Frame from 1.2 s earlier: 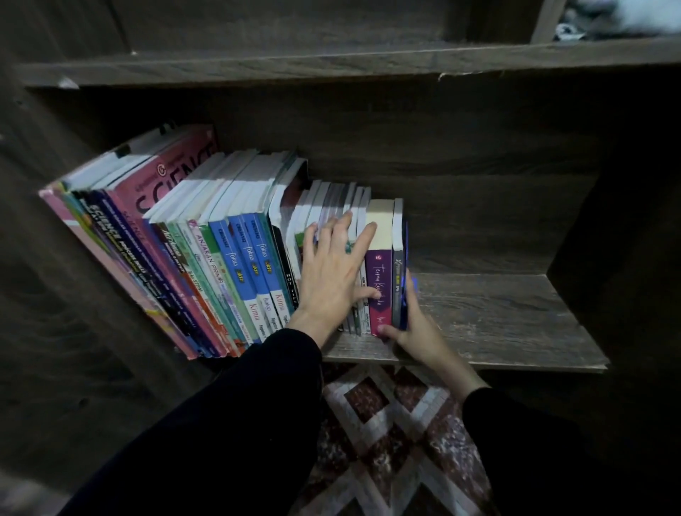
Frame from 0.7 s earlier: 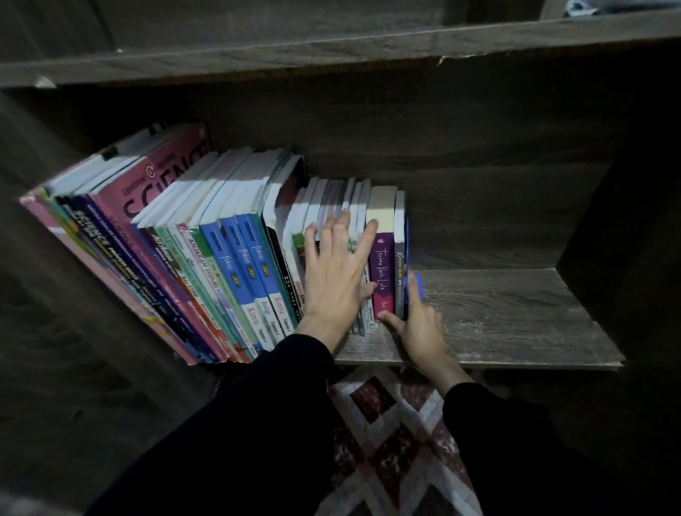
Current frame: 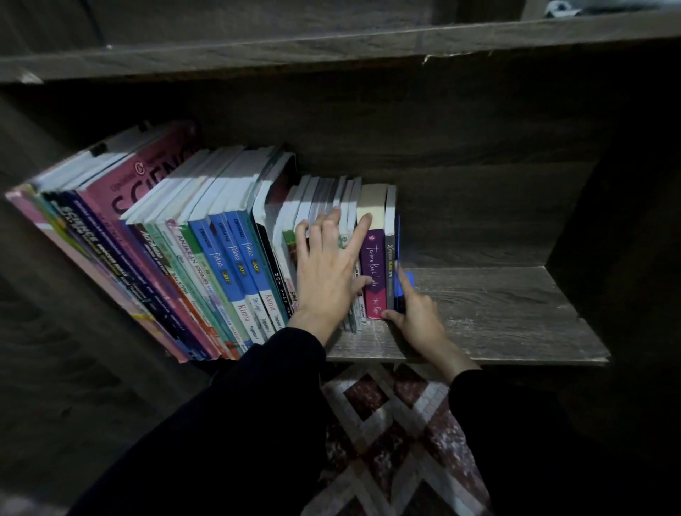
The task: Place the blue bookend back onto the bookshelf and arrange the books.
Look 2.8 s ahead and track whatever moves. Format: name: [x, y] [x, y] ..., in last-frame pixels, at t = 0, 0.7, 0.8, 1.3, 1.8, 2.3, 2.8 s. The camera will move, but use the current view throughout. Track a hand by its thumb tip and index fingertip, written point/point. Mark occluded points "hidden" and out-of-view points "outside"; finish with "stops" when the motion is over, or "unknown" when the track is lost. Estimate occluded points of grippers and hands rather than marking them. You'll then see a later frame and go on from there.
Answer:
blue bookend: [404, 283] [406, 300] stops
left hand: [372, 281]/[361, 210] [349, 294]/[334, 205] [348, 290]/[334, 207] [295, 287]/[280, 232] [166, 325]/[144, 348] [147, 313]/[184, 303] [151, 315]/[192, 303]
right hand: [382, 313]/[401, 258] [344, 313]/[364, 293] [343, 312]/[364, 296] [331, 337]/[309, 319] [284, 353]/[320, 313] [247, 346]/[280, 331] [223, 332]/[221, 318]

